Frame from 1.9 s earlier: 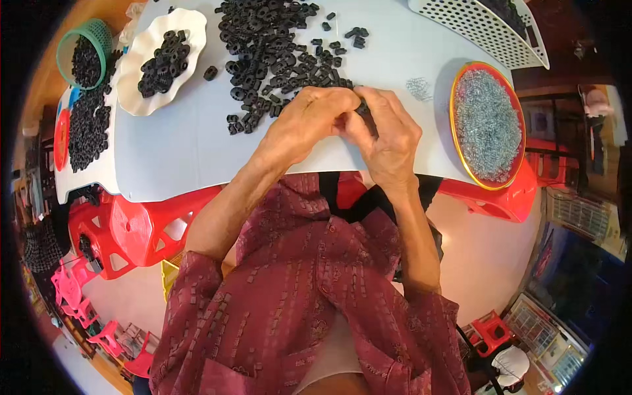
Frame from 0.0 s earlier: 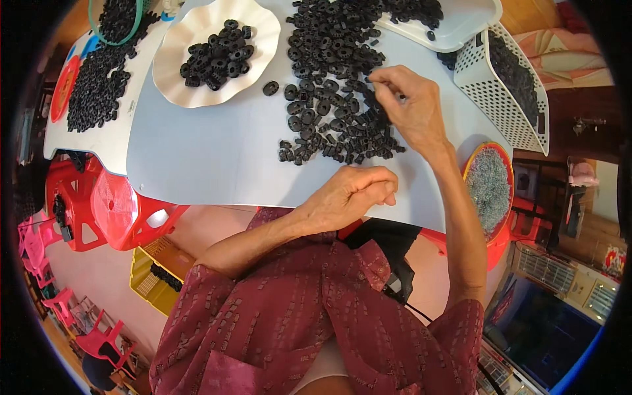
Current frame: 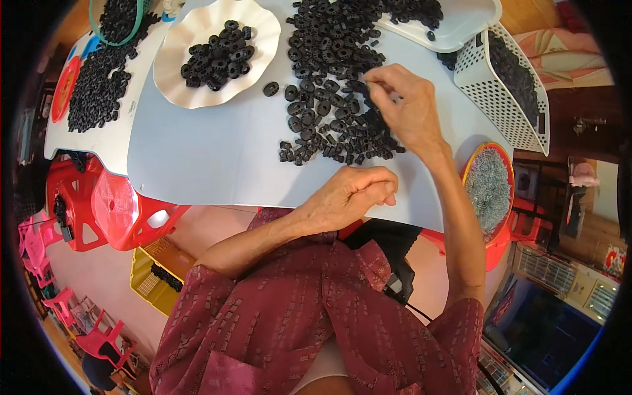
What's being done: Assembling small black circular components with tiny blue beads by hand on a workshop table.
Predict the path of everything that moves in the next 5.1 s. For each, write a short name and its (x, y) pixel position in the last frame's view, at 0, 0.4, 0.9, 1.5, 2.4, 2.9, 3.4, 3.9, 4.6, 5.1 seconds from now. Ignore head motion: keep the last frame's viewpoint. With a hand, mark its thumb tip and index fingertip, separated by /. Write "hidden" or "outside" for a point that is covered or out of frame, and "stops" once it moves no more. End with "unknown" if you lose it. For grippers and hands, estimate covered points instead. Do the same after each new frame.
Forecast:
black oval plastic shell: hidden (348, 91) (392, 144) (389, 151) (403, 152) (404, 155) (402, 155) (388, 149) (404, 163) (404, 163)
small black plastic plunger: hidden hidden hidden hidden hidden hidden hidden (396, 143) (413, 163) (414, 164)
tiny bluish metal spring: hidden hidden hidden hidden hidden (424, 146) (410, 154) hidden hidden hidden
left hand: (388, 187)/(391, 194) (387, 185)/(392, 192) (378, 156)/(383, 150) (391, 161)/(394, 149) (400, 154)/(405, 150) (400, 157)/(406, 153) (402, 158)/(408, 159) (379, 150)/(390, 144) (403, 168)/(406, 165) (402, 169)/(405, 161)
right hand: (376, 87)/(371, 77) (357, 99)/(354, 84) (401, 150)/(392, 138) (460, 145)/(459, 139) (441, 152)/(443, 139) (427, 152)/(425, 146) (417, 158)/(415, 151) (403, 151)/(402, 141) (416, 161)/(414, 157) (421, 167)/(417, 156)

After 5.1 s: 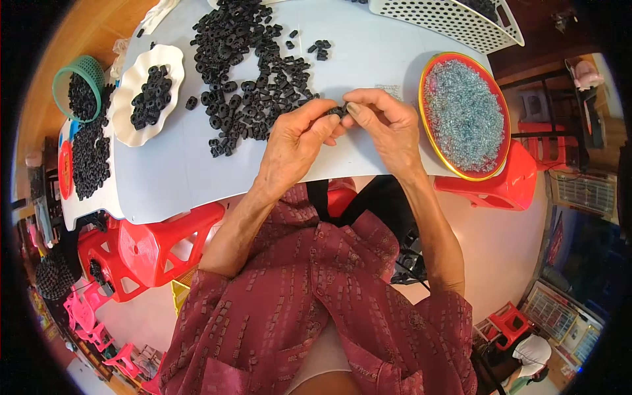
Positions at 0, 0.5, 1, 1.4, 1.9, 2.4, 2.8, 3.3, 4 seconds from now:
black oval plastic shell: (335, 112) (338, 108) (344, 107) (345, 105) (345, 107) (346, 110) (345, 109) (440, 20) hidden
left hand: (333, 119)/(340, 110) (334, 115)/(343, 110) (342, 114)/(350, 109) (338, 108)/(348, 114) (334, 104)/(347, 117) (334, 102)/(348, 113) (338, 103)/(349, 119) (334, 120)/(336, 144) (344, 138)/(342, 145)
right hand: (354, 108)/(346, 99) (353, 110)/(343, 98) (356, 108)/(350, 99) (354, 110)/(347, 94) (340, 122)/(348, 93) (340, 124)/(348, 95) (340, 121)/(348, 97) (428, 27)/(434, 15) (316, 73)/(307, 65)

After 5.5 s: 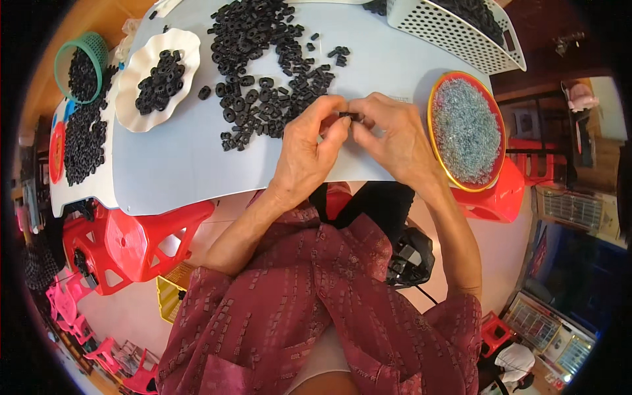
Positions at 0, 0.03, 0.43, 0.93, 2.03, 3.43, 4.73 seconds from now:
black oval plastic shell: (349, 117) (350, 117) (356, 118) (353, 125) (353, 123) (339, 135) (355, 129)
small black plastic plunger: hidden hidden hidden hidden hidden (351, 101) (362, 129)
left hand: (341, 122)/(342, 114) (342, 121)/(343, 112) (352, 123)/(357, 122) (350, 130)/(353, 126) (348, 127)/(352, 123) (334, 138)/(342, 132) (354, 137)/(360, 130)
right hand: (361, 124)/(352, 107) (362, 128)/(354, 111) (369, 124)/(364, 115) (393, 97)/(392, 90) (367, 118)/(363, 109) (353, 110)/(351, 101) (367, 128)/(362, 120)

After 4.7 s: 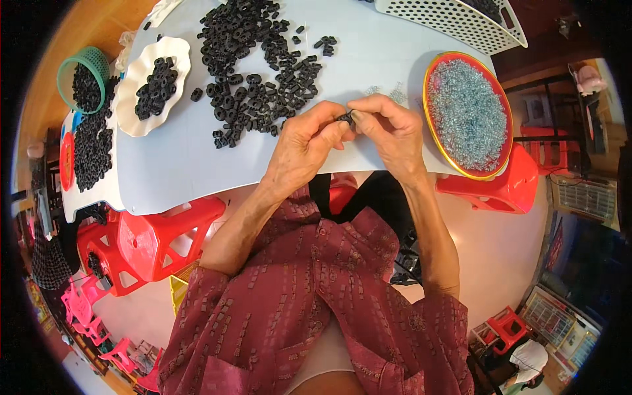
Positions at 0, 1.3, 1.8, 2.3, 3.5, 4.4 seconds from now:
black oval plastic shell: (344, 118) (351, 107) (353, 110) (349, 109) hidden hidden
left hand: (343, 126)/(350, 119) (341, 107)/(353, 111) (342, 101)/(356, 111) (343, 104)/(355, 106) (336, 105)/(352, 122) (348, 116)/(356, 130)
right hand: (356, 116)/(350, 107) (354, 120)/(353, 93) (344, 121)/(350, 94) (345, 118)/(352, 92) outside (286, 72)/(275, 59)

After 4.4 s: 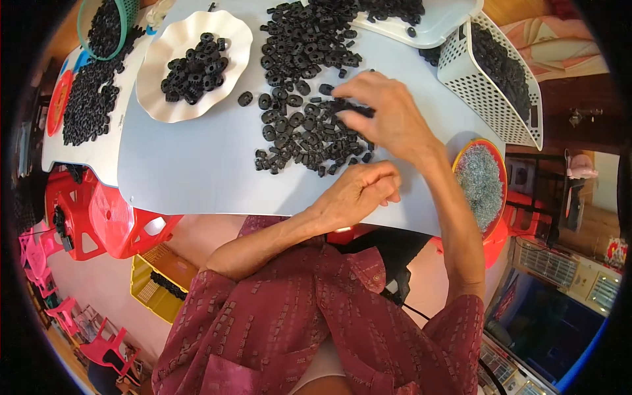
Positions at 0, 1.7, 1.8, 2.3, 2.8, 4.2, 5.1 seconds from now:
tiny bluish metal spring: hidden hidden hidden (418, 154) (424, 147) (392, 166) hidden
left hand: (395, 181)/(393, 191) (374, 162)/(385, 160) (375, 160)/(385, 158) (376, 161)/(387, 159) (376, 159)/(388, 157) (380, 158)/(391, 163) (375, 174)/(383, 171)
right hand: (349, 112)/(343, 94) (433, 166)/(436, 156) (424, 164)/(425, 154) (427, 162)/(429, 155) (432, 150)/(431, 144) (396, 167)/(396, 167) (389, 122)/(389, 111)

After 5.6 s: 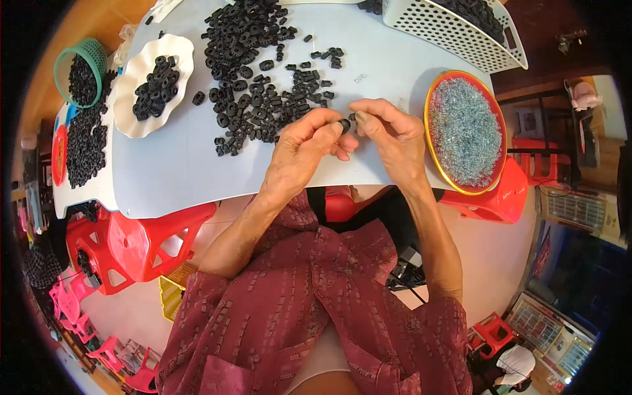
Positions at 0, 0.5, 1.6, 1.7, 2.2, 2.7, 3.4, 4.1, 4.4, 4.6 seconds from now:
black oval plastic shell: (344, 125) (344, 124) (351, 123) (350, 122) (357, 115) (350, 121) (353, 119) (456, 11) hidden hidden
left hand: (334, 126)/(346, 125) (334, 123)/(346, 122) (342, 125)/(352, 125) (346, 128)/(354, 126) (348, 115)/(357, 120) (336, 114)/(348, 128) (343, 111)/(350, 131) (325, 123)/(342, 142) (326, 139)/(333, 146) (331, 147)/(336, 149)
right hand: (359, 121)/(353, 110) (359, 121)/(355, 112) (360, 123)/(359, 116) (362, 122)/(360, 115) (363, 123)/(366, 106) (341, 131)/(353, 103) (346, 130)/(354, 103) (438, 18)/(445, 1) (386, 7)/outside (305, 56)/(296, 44)

